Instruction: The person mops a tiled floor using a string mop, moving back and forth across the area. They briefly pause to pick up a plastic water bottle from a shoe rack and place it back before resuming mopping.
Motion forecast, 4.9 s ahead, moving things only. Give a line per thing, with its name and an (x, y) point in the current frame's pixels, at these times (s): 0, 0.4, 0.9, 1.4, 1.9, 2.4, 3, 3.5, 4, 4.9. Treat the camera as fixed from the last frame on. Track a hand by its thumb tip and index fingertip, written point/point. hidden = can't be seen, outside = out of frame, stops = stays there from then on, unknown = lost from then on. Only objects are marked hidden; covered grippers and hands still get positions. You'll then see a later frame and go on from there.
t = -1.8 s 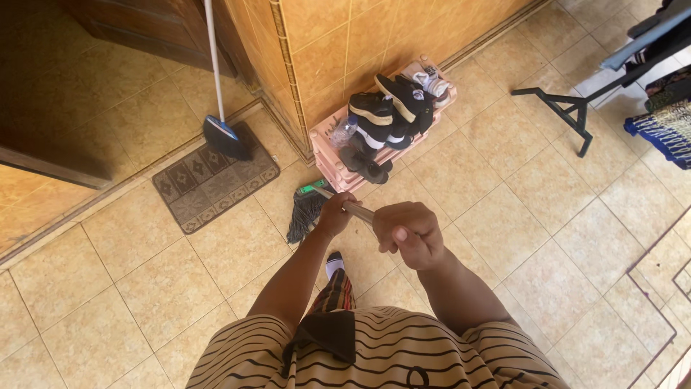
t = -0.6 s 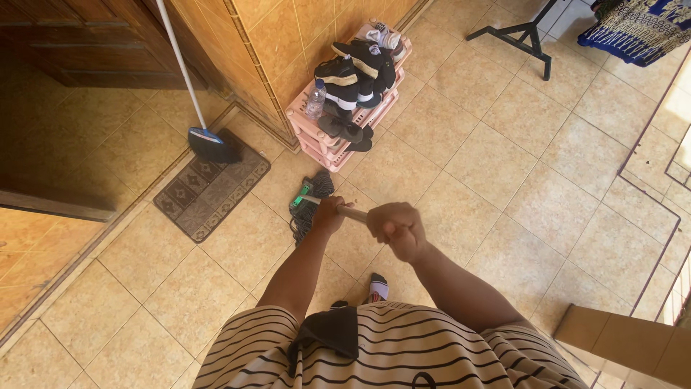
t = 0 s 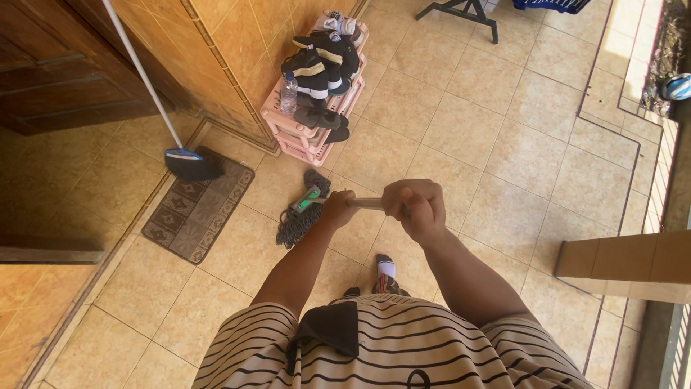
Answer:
string mop with green clamp: (311, 201) (326, 191) (354, 233) (356, 212) (383, 250) (378, 240) (352, 224) (322, 291) (298, 297) (266, 335)
left hand: (360, 205)/(352, 204) (370, 209)/(358, 213) (397, 230)/(386, 235) (388, 238)/(376, 238) (408, 256)/(395, 258) (414, 241)/(401, 245) (390, 248)/(378, 249) (385, 270)/(371, 278) (375, 276)/(361, 284) (352, 302)/(336, 318)
right hand: (408, 193)/(397, 218) (412, 243)/(404, 256) (453, 257)/(440, 274) (428, 334)/(437, 337) (448, 372)/(454, 368) (468, 316)/(460, 322) (417, 348)/(415, 345) (438, 379)/(422, 373) outside/(416, 382) outside

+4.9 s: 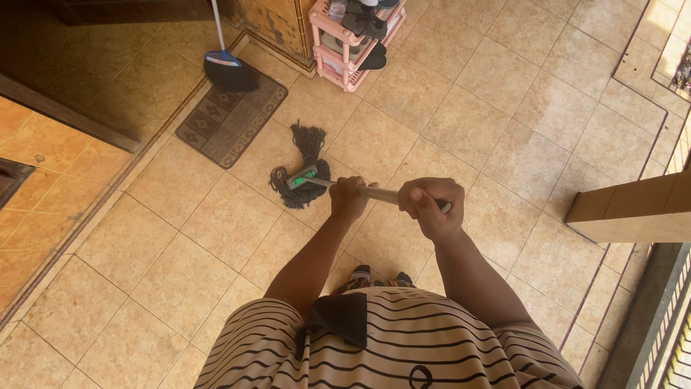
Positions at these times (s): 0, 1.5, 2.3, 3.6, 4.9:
string mop with green clamp: (306, 178) (274, 210) (252, 229) (167, 286) (168, 372)
left hand: (376, 186)/(360, 199) (345, 212)/(333, 219) (327, 227)/(318, 236) (262, 275)/(254, 281) (271, 316)/(263, 322)
right hand: (414, 192)/(415, 217) (380, 249)/(381, 264) (357, 263)/(359, 277) (252, 358)/(262, 363) outside

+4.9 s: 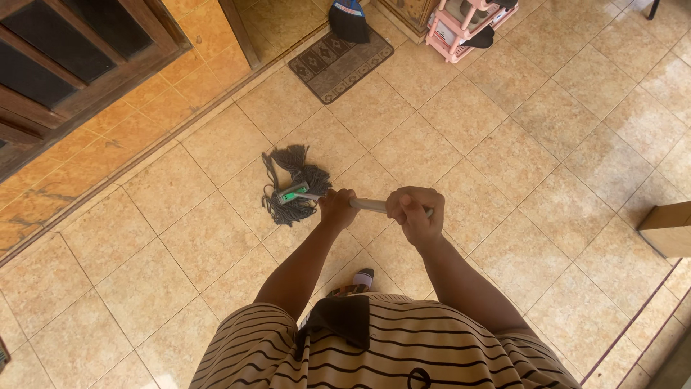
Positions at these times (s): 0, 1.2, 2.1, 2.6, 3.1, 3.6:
string mop with green clamp: (296, 194) (265, 211) (247, 229) (244, 286) (205, 236) (199, 277)
left hand: (363, 201)/(352, 206) (329, 230)/(322, 230) (316, 244)/(308, 248) (321, 263)/(312, 268) (281, 252)/(273, 255) (286, 260)/(280, 265)
right hand: (405, 195)/(401, 219) (348, 286)/(348, 292) (320, 316)/(322, 322) (296, 321)/(302, 333) (242, 341)/(252, 348) (240, 354)/(258, 360)

